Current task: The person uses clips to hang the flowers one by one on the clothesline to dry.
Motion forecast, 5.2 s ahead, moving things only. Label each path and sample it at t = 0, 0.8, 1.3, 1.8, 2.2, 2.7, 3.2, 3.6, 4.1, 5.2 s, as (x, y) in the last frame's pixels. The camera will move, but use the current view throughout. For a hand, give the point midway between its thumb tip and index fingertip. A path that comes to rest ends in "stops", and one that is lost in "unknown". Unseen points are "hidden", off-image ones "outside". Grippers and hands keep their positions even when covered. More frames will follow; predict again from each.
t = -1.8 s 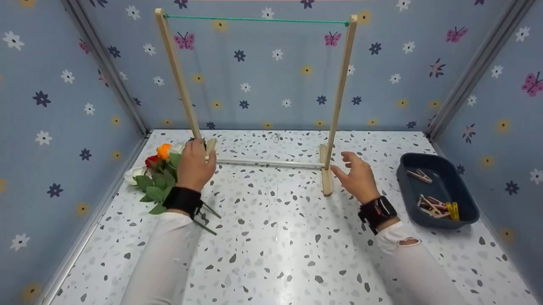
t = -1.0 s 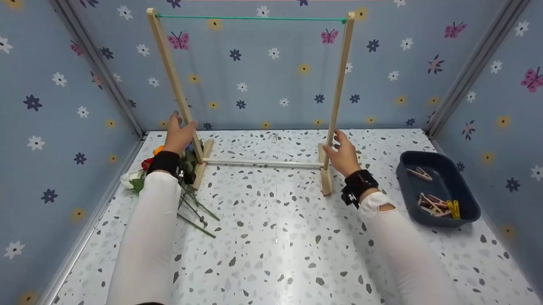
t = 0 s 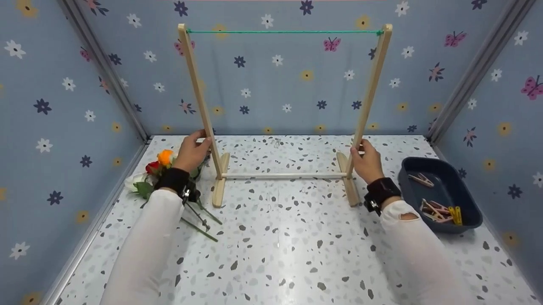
wooden clothesline rack with green string: (285, 176) (294, 187) stops
left hand: (206, 132) (213, 142) (213, 147) (213, 148) (216, 153) (216, 160) stops
right hand: (347, 141) (361, 154) (363, 159) (363, 157) (389, 159) (416, 191) unknown

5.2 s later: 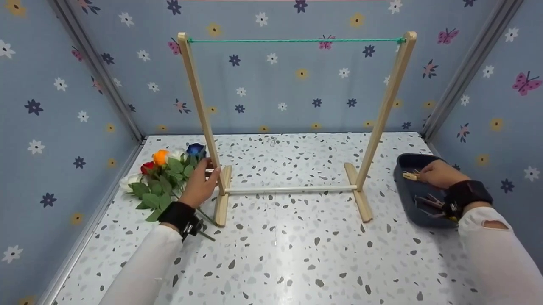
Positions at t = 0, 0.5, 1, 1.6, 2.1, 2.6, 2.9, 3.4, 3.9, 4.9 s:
beige clothespin: (411, 176) (406, 164) (384, 167) (352, 178) (318, 194) (307, 198) (306, 197) (303, 199) (304, 201) (317, 199)
left hand: (214, 160) (213, 161) (214, 160) (223, 164) (292, 191) (300, 196) (298, 196) (297, 197) (289, 196) (198, 203)
right hand: (413, 175) (400, 165) (378, 170) (346, 181) (314, 195) (303, 199) (303, 195) (302, 198) (304, 199) (315, 199)

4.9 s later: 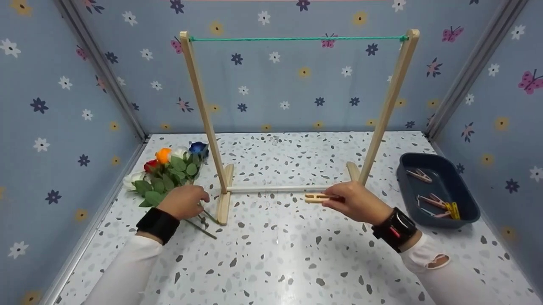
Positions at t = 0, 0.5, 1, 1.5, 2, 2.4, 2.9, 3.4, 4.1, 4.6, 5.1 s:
orange rose: (173, 172) (174, 172) (173, 170) (171, 161) (188, 162) (186, 156) (206, 151) (220, 141) (226, 127) (232, 121) (235, 117)
beige clothespin: (318, 198) (318, 199) (318, 198) (319, 185) (317, 179) (317, 174) (311, 164) (294, 122) (254, 57) (237, 34) (229, 37)
left hand: (200, 201) (196, 207) (195, 193) (194, 161) (184, 132) (171, 107) (184, 96) (209, 98) (214, 81) (217, 74) (221, 72)
right hand: (317, 198) (316, 199) (317, 197) (318, 184) (317, 178) (317, 173) (313, 163) (296, 126) (259, 56) (240, 29) (233, 31)

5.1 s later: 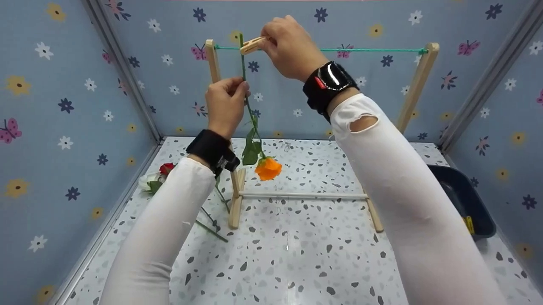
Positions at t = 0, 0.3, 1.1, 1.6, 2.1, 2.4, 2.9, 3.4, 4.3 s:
left hand: (241, 79) (243, 78) (240, 80) (240, 78) (240, 78) (241, 79) (237, 86) (233, 112) (268, 178)
right hand: (256, 40) (253, 43) (249, 46) (250, 44) (249, 40) (250, 37) (272, 39) (315, 87) (418, 160)

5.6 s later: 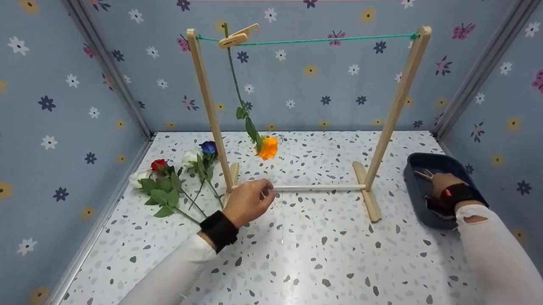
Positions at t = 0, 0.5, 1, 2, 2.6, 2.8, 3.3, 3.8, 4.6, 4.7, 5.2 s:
pink clothespin: hidden (432, 168) (392, 161) (318, 198) (312, 202) (310, 201) (311, 202) (313, 201) (320, 203) stops
left hand: (269, 189) (269, 187) (275, 187) (307, 200) (301, 203) (299, 203) (300, 203) (279, 198) (212, 189) (212, 191) (208, 195)
right hand: (431, 189) (425, 171) (382, 160) (316, 192) (309, 199) (306, 196) (309, 200) (314, 200) (319, 201) stops

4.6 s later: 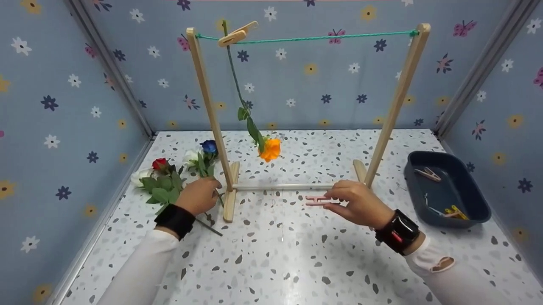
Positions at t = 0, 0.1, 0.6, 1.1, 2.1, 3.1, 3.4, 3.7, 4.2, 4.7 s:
white rose: (193, 164) (193, 164) (192, 165) (188, 166) (205, 164) (263, 132) (268, 121) (269, 111) (268, 100) (267, 97)
pink clothespin: (320, 201) (320, 201) (319, 201) (320, 201) (316, 187) (314, 134) (310, 104) (302, 80) (285, 42) (275, 34)
left hand: (213, 187) (213, 190) (209, 194) (206, 185) (218, 136) (259, 94) (264, 79) (261, 68) (257, 57) (258, 56)
right hand: (319, 199) (318, 200) (318, 201) (318, 200) (316, 186) (317, 137) (314, 108) (307, 84) (288, 44) (279, 31)

